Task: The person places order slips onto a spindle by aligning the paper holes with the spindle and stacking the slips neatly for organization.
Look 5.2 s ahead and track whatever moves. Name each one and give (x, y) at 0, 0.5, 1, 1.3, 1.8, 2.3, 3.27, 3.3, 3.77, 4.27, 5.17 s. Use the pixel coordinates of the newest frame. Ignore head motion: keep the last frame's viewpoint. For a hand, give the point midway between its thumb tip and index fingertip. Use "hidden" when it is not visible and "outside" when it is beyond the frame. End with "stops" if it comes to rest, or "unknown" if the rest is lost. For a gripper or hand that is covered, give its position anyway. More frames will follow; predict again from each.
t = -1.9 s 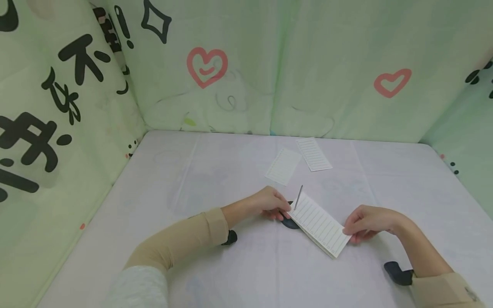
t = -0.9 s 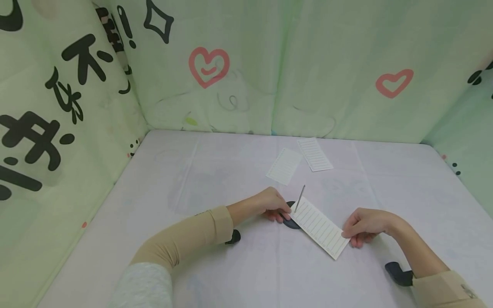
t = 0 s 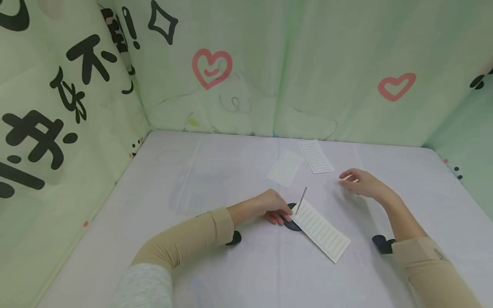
right hand: (343, 180) (332, 159) (329, 153) (327, 153) (328, 155) (328, 157) (327, 157) (327, 157) (321, 149) stops

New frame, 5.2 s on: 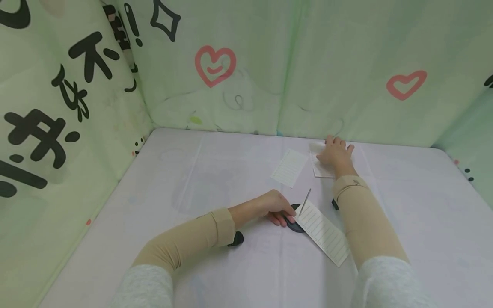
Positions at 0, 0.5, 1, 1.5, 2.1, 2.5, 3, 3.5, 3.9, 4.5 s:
white lined order slip: (320, 160) (322, 160) (326, 163) (332, 162) (341, 165) (341, 172) (338, 186) (337, 193) (338, 191) (345, 201)
left hand: (300, 214) (300, 214) (300, 214) (300, 213) (294, 199) (305, 170) (310, 163) (308, 171) (309, 172) (313, 184)
right hand: (327, 148) (330, 147) (340, 154) (342, 154) (345, 154) (344, 159) (337, 170) (340, 179) (358, 194) (374, 204)

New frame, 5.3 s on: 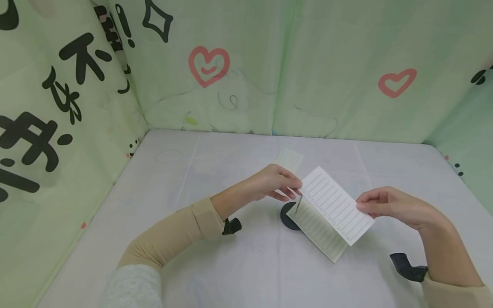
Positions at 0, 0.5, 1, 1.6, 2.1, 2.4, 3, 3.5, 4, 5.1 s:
white lined order slip: (336, 205) (334, 205) (331, 209) (323, 225) (322, 228) stops
left hand: (307, 187) (306, 188) (303, 193) (297, 209) (296, 212) stops
right hand: (360, 208) (357, 208) (354, 212) (345, 226) (342, 231) (340, 231) (340, 231) (322, 193) (307, 162) (303, 158)

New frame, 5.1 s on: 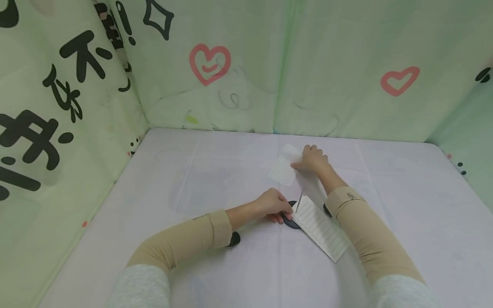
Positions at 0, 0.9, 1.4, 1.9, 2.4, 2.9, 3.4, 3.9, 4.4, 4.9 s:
white lined order slip: (286, 165) (287, 168) (292, 163) (304, 158) (318, 156) (330, 164) (335, 178) (331, 188) (328, 184) (329, 185)
left hand: (297, 212) (297, 212) (297, 212) (298, 212) (298, 212) (293, 191) (304, 158) (307, 162) (302, 161) (301, 163)
right hand: (305, 157) (309, 159) (314, 156) (324, 152) (335, 146) (342, 151) (340, 157) (330, 165) (334, 167) (347, 185)

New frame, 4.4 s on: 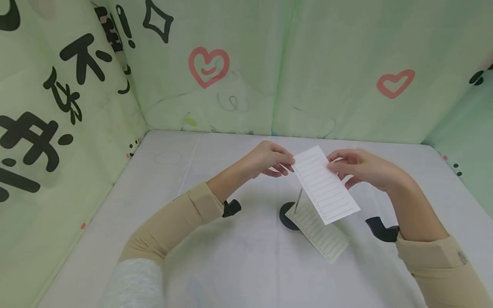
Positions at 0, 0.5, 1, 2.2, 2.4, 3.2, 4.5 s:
white lined order slip: (325, 185) (326, 185) (328, 186) (335, 206) (334, 206) (333, 206) hidden
left hand: (300, 163) (299, 164) (300, 166) (305, 189) stops
right hand: (331, 168) (344, 186) (356, 198) (364, 213) stops

